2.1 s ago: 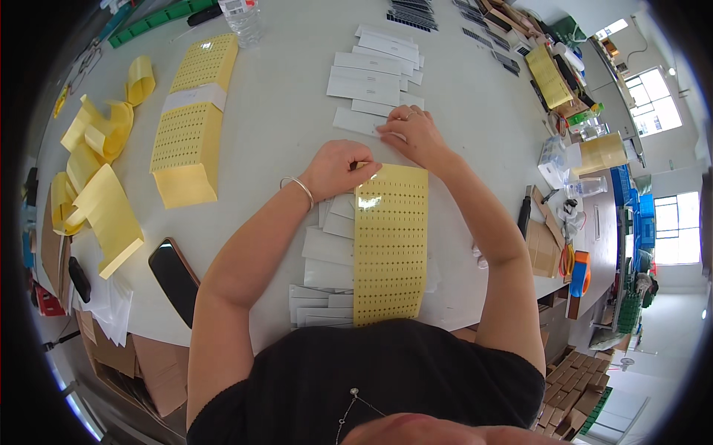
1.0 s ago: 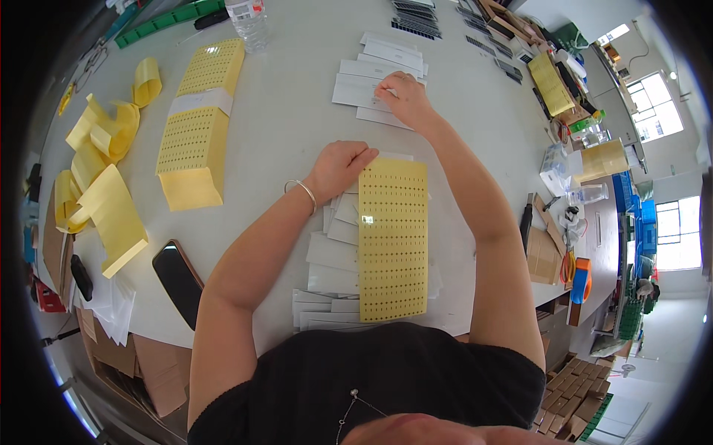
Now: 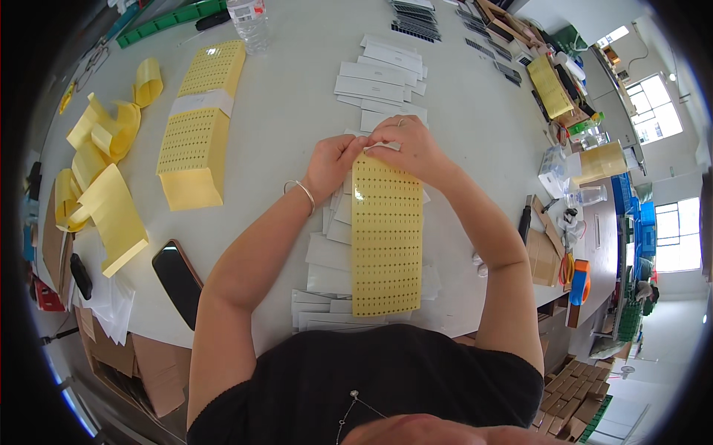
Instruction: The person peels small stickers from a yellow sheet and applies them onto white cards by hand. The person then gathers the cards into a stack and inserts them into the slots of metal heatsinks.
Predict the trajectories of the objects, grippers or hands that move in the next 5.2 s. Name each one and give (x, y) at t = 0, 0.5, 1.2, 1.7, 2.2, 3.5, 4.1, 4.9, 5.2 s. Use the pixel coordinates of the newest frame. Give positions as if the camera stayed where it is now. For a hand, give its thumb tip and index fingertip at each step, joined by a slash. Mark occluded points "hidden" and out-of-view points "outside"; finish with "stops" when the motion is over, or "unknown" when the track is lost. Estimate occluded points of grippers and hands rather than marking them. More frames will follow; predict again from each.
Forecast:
yellow sticker sheet: (388, 231) (385, 241) (387, 243) (384, 233) (385, 228) (386, 234) (391, 222) (382, 206) (380, 209)
white card: (382, 120) (382, 120) (390, 126) (383, 134) (377, 142) hidden hidden hidden hidden
left hand: (364, 139)/(359, 156) (370, 148)/(351, 163) (374, 155)/(353, 167) (361, 136)/(355, 154) (357, 133)/(350, 154) (363, 142)/(346, 157) (354, 133)/(343, 150) (368, 143)/(365, 118) (358, 148)/(352, 139)
right hand: (374, 152)/(372, 146) (416, 110)/(416, 110) (406, 136)/(404, 110) (366, 160)/(370, 152) (393, 114)/(395, 113) (413, 141)/(414, 111) (419, 165)/(422, 132) (414, 151)/(413, 127) (411, 150)/(411, 138)

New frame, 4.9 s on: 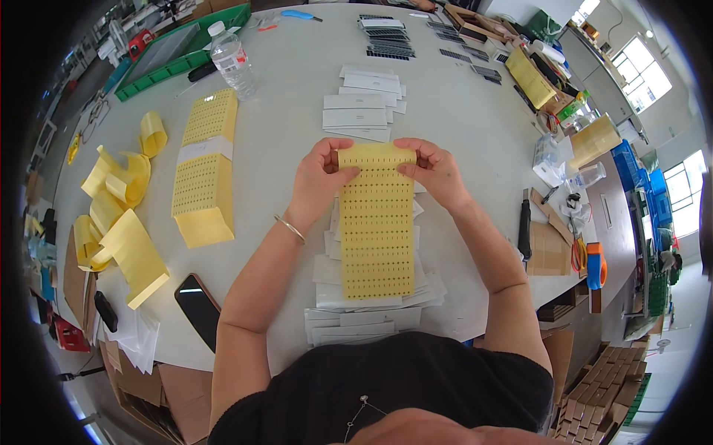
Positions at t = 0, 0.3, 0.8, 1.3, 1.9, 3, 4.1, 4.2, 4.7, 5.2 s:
yellow sticker sheet: (378, 222) (377, 226) (355, 244) (365, 239) (364, 248) (367, 246) (365, 241) (363, 246) stops
white card: (354, 118) (354, 118) (354, 118) (349, 114) (362, 130) (354, 131) hidden hidden hidden hidden
left hand: (355, 167)/(349, 144) (348, 172)/(342, 165) (356, 176)/(351, 175) (353, 171)/(347, 172) (354, 179)/(352, 180) (355, 179)/(351, 180) (357, 175)/(355, 174) (357, 179)/(353, 179) stops
right hand: (399, 167)/(395, 145) (398, 167)/(396, 155) (368, 176)/(373, 176) (367, 131)/(367, 108) (409, 144)/(404, 140) (368, 129)/(363, 117) (393, 162)/(386, 162) (390, 161)/(384, 159) (380, 159)/(381, 159) (380, 157)/(377, 155)

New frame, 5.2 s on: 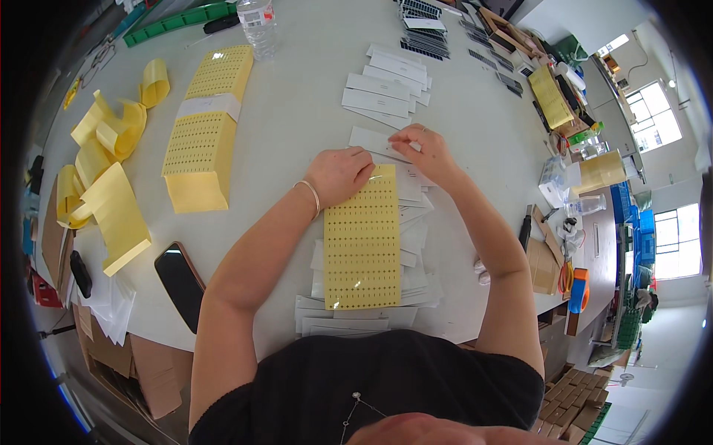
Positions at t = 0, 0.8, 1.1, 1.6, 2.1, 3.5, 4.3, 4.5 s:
white card: (375, 102) (375, 102) (365, 97) (368, 116) (383, 137) stops
left hand: (370, 168)/(364, 168) (366, 164)/(363, 166) (366, 164)/(362, 165) (367, 162)/(363, 162) (362, 163)/(360, 163) (359, 159)/(355, 162) stops
right hand: (397, 146)/(394, 143) (387, 97)/(388, 97) (382, 104)/(383, 93) (393, 142)/(397, 125) (379, 164)/(380, 164) (374, 161)/(376, 156) (382, 83)/(384, 70) (384, 97)/(386, 77)

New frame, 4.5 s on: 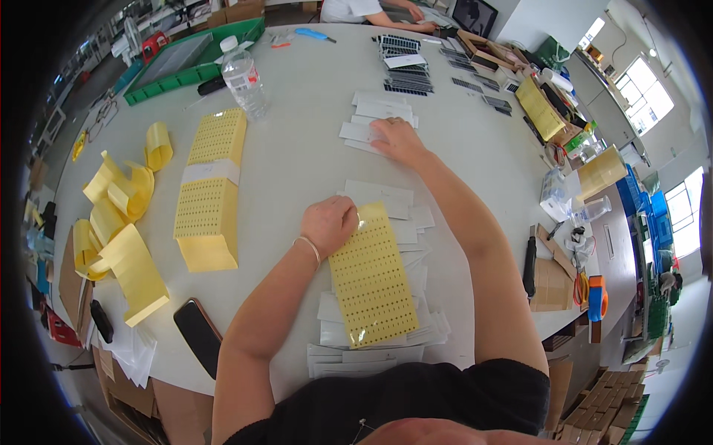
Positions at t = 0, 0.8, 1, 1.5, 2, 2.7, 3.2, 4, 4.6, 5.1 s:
yellow sticker sheet: (371, 276) (369, 277) (370, 278) (370, 281) (372, 273) (371, 275) (368, 275) (363, 280) (360, 283) (356, 283)
white card: (359, 132) (377, 149) (377, 149) (377, 149) (377, 149) (369, 147) (377, 195) (377, 195) hidden hidden
stack of white cards: (382, 111) (382, 111) (382, 111) (382, 111) (382, 111) (382, 111) (382, 111) (374, 120) (373, 144) (374, 143)
right hand: (374, 143)/(373, 124) (360, 208)/(359, 204) (357, 211)/(357, 208) (356, 212)/(359, 209) (394, 143)/(393, 142) (380, 158)/(380, 136) (376, 176)/(372, 166) (369, 110)/(381, 101) (365, 136)/(377, 118) (366, 150)/(377, 127)

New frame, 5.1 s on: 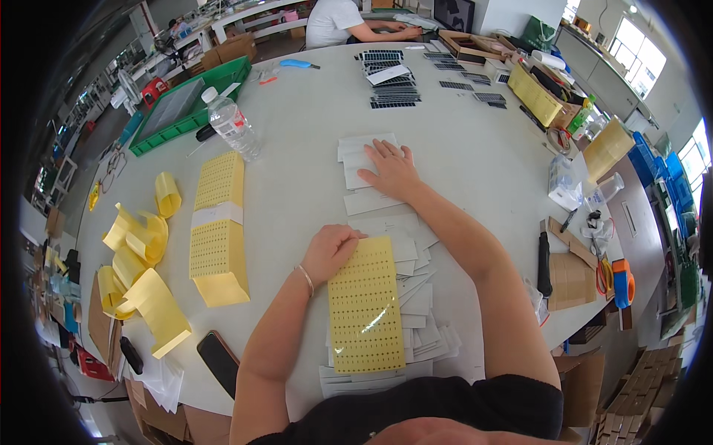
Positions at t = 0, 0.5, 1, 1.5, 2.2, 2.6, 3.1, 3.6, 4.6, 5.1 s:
yellow sticker sheet: (364, 305) (381, 294) (389, 288) (390, 287) (391, 289) (390, 290) (389, 295) (389, 294) (391, 293) (385, 292)
white card: hidden (366, 202) (366, 202) (366, 202) (363, 201) (366, 199) (366, 207) (373, 212) (385, 221) hidden
white card: hidden hidden hidden hidden hidden hidden hidden (375, 178) (372, 179) (373, 218)
right hand: (362, 172)/(370, 147) (368, 235)/(371, 229) (372, 228)/(368, 220) (396, 165)/(396, 164) (387, 200)/(383, 185) (388, 207)/(385, 189) (388, 213)/(387, 195) (368, 230)/(367, 226) (388, 187)/(383, 166) (367, 225)/(363, 221)

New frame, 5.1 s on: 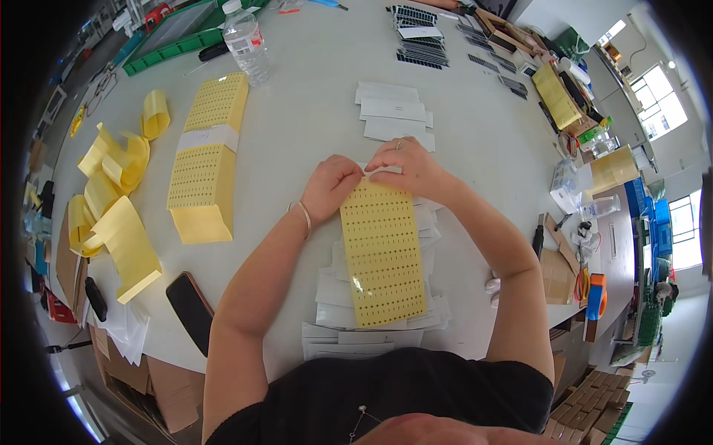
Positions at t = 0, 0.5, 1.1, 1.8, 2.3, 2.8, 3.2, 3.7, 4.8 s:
yellow sticker sheet: (382, 250) (384, 251) (384, 251) (369, 251) (380, 246) (382, 248) (381, 249) (380, 251) (391, 232)
white card: (394, 130) (394, 130) (390, 135) (374, 164) (367, 165) (367, 165) (367, 165) (367, 165) hidden
white card: hidden hidden hidden (388, 134) (388, 134) (388, 134) (394, 135) (396, 140) (364, 155)
right hand: (377, 175)/(373, 171) (397, 129)/(400, 128) (405, 135)/(408, 116) (390, 158)/(384, 158) (376, 175)/(376, 172) (386, 156)/(390, 154) (412, 131)/(414, 132) (415, 153)/(418, 143) (379, 166)/(379, 161)

